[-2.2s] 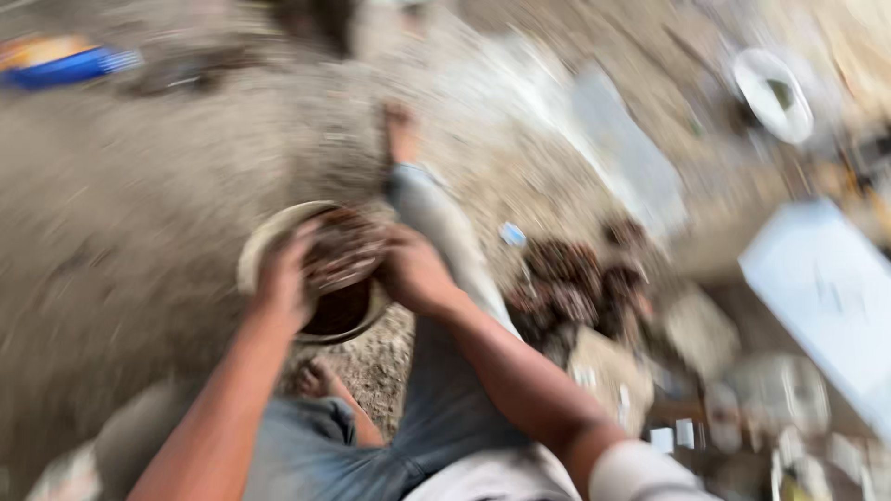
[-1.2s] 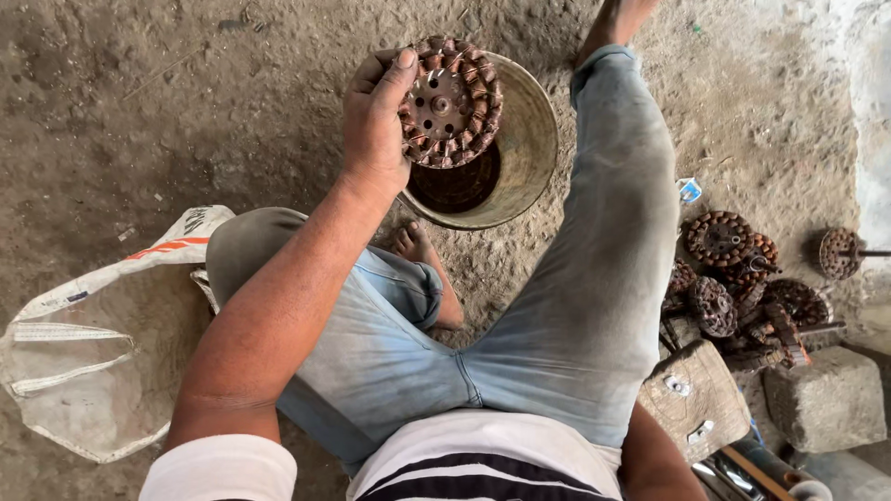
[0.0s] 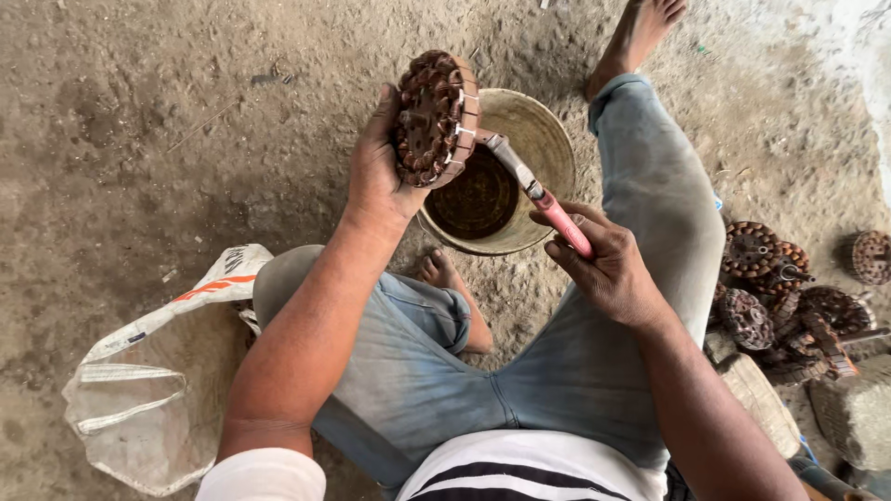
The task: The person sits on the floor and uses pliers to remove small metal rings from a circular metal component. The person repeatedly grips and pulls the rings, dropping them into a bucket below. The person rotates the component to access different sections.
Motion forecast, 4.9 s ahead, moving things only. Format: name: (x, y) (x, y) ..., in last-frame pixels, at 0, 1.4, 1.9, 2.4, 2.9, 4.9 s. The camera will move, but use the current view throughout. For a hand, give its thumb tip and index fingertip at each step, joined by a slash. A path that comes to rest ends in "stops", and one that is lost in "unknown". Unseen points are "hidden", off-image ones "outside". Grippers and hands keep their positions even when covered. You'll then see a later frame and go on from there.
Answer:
round motor stator with copper coils: (436, 118) (439, 161) (442, 131) (445, 124) (439, 114) (480, 121)
red-handled pliers: (537, 192) (512, 230) (513, 218) (500, 228) (483, 235) (543, 185)
left hand: (386, 96)/(424, 90) (410, 94)/(431, 119) (379, 76)/(379, 123) (393, 75)/(414, 80) (375, 54)/(422, 62) (446, 71)/(452, 64)
right hand: (549, 249)/(540, 216) (546, 255)/(559, 238) (522, 284)/(528, 270) (500, 315)/(506, 291) (482, 329)/(484, 302) (550, 209)/(564, 200)

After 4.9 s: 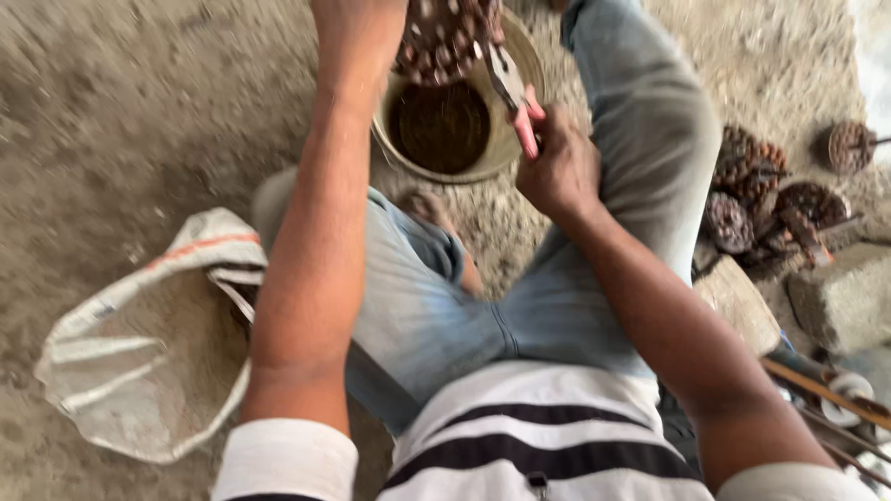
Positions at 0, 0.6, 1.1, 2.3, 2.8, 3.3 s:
round motor stator with copper coils: (445, 33) (372, 39) (383, 30) (472, 31) (475, 40) (478, 49)
red-handled pliers: (519, 106) (479, 148) (486, 143) (521, 139) (514, 135) (521, 128)
right hand: (528, 132)/(543, 120) (476, 220)/(463, 172) (497, 193)/(499, 172) (495, 195)/(508, 178) (514, 159)/(523, 147) (520, 140)/(533, 136)

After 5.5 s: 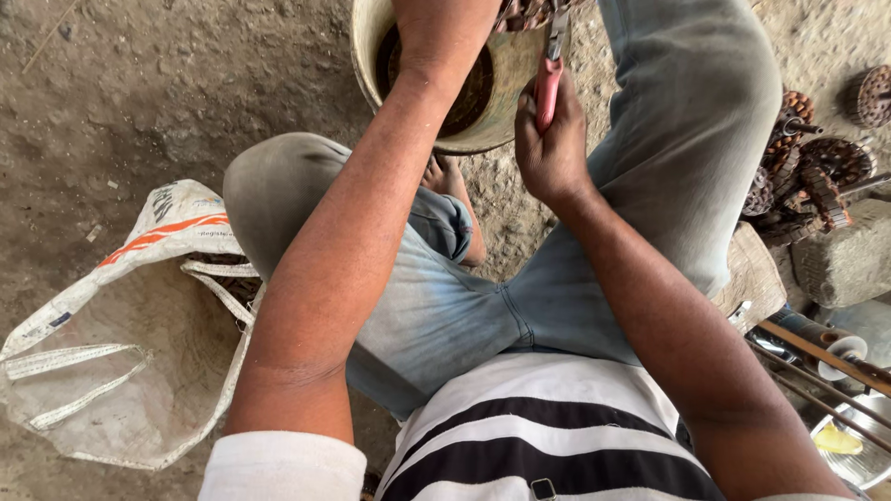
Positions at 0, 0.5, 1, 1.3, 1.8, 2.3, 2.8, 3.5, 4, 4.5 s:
red-handled pliers: (551, 67) (538, 82) (520, 119) (524, 110) (579, 70) (582, 69) (584, 82) (569, 88) (553, 131) (539, 109)
right hand: (528, 101)/(532, 88) (527, 142)/(542, 127) (539, 172)/(490, 148) (531, 172)/(496, 137) (563, 126)/(559, 144) (580, 131)/(565, 86) (595, 127)/(615, 59) (578, 121)/(599, 121) (563, 247)/(550, 225) (542, 185)/(529, 160)

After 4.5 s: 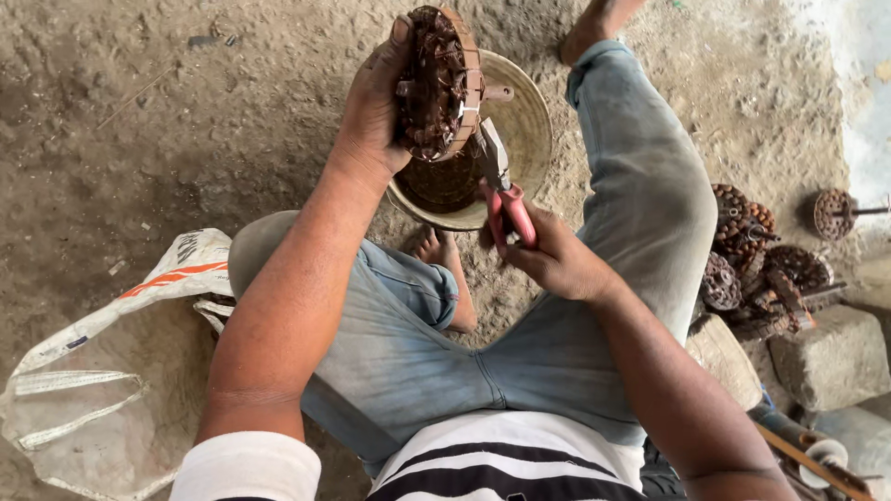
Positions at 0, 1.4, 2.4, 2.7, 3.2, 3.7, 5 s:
round motor stator with copper coils: (439, 84) (454, 108) (448, 88) (448, 93) (447, 91) (452, 86) (439, 99)
red-handled pliers: (503, 189) (514, 207) (497, 210) (513, 184) (532, 166) (548, 153) (496, 207)
left hand: (402, 29)/(440, 41) (456, 66)/(444, 54) (413, 47)/(430, 36) (427, 37)/(428, 44) (430, 35)/(421, 65) (428, 37)/(428, 60) (386, 50)/(418, 47)
right hand: (503, 251)/(493, 230) (504, 256)/(509, 249) (483, 290)/(491, 265) (520, 228)/(523, 214) (537, 186)/(572, 181) (567, 173)/(595, 155) (503, 278)/(467, 238)

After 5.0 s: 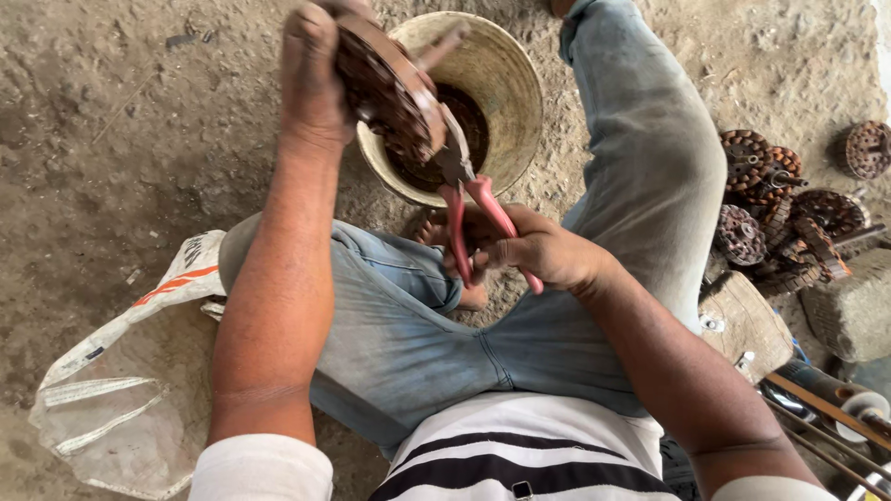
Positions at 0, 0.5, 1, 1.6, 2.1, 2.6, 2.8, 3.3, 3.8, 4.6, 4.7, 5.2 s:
round motor stator with copper coils: (390, 86) (424, 93) (461, 115) (392, 83) (444, 123) (406, 71) (376, 74) (394, 111) (409, 117) (404, 108) (402, 116) (385, 130)
red-handled pliers: (469, 192) (498, 177) (511, 150) (488, 170) (476, 185) (488, 167) (494, 164) (493, 171) (499, 175) (490, 152) (491, 160) (473, 225)
left hand: (318, 43)/(362, 32) (412, 83)/(411, 62) (490, 91)/(442, 59) (358, 26)/(344, 53) (455, 80)/(434, 74) (350, 16)/(369, 31) outside/(371, 10) (350, 20)/(400, 48) (391, 44)/(429, 81) (413, 54)/(383, 60) (397, 36)/(382, 59) (376, 41)/(358, 89)
right hand: (482, 266)/(444, 227) (475, 241)/(483, 222) (510, 163)/(533, 165) (500, 227)/(466, 199) (488, 231)/(457, 208) (483, 216)/(477, 189) (491, 209)/(497, 191) (506, 213)/(491, 182) (513, 212)/(522, 171) (494, 170)/(534, 165) (495, 172)/(539, 167) (482, 271)/(492, 259)

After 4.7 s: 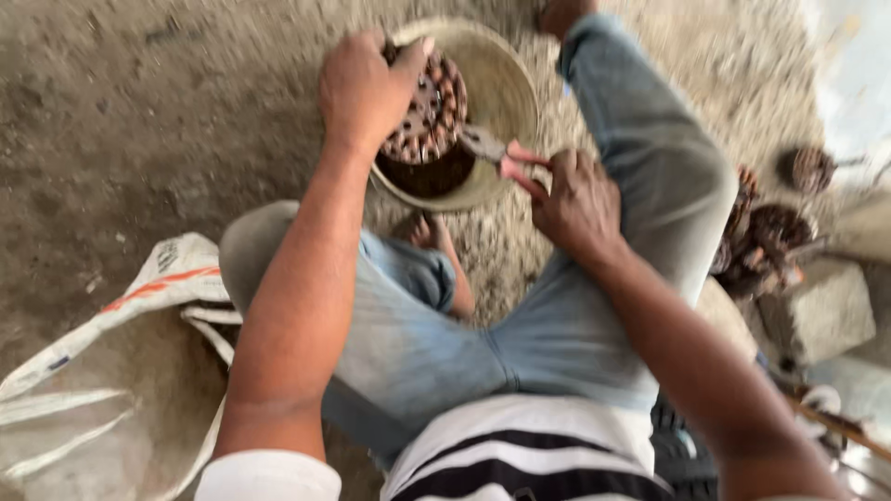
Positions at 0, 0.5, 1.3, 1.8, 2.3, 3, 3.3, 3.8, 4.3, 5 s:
round motor stator with copper coils: (425, 107) (413, 120) (428, 132) (420, 86) (401, 76) (429, 98) (458, 75) (455, 109) (420, 5) (425, 64)
red-handled pliers: (507, 157) (485, 221) (506, 227) (519, 156) (527, 176) (491, 186) (517, 196) (510, 198) (499, 87) (484, 169)
left hand: (431, 26)/(406, 48) (419, 27)/(384, 76) (461, 29)/(470, 60) outside/(371, 66) outside/(344, 51) (385, 11)/(400, 47) outside (471, 92)/(477, 62) outside (363, 4)/(406, 36)
right hand: (511, 169)/(552, 166) (494, 266)/(503, 255) (527, 264)/(510, 246) (543, 185)/(558, 188) (535, 244)/(514, 203) (512, 268)/(477, 212) (522, 283)/(518, 272) (501, 268)/(488, 270) (487, 152)/(486, 150) (466, 258)/(441, 229)

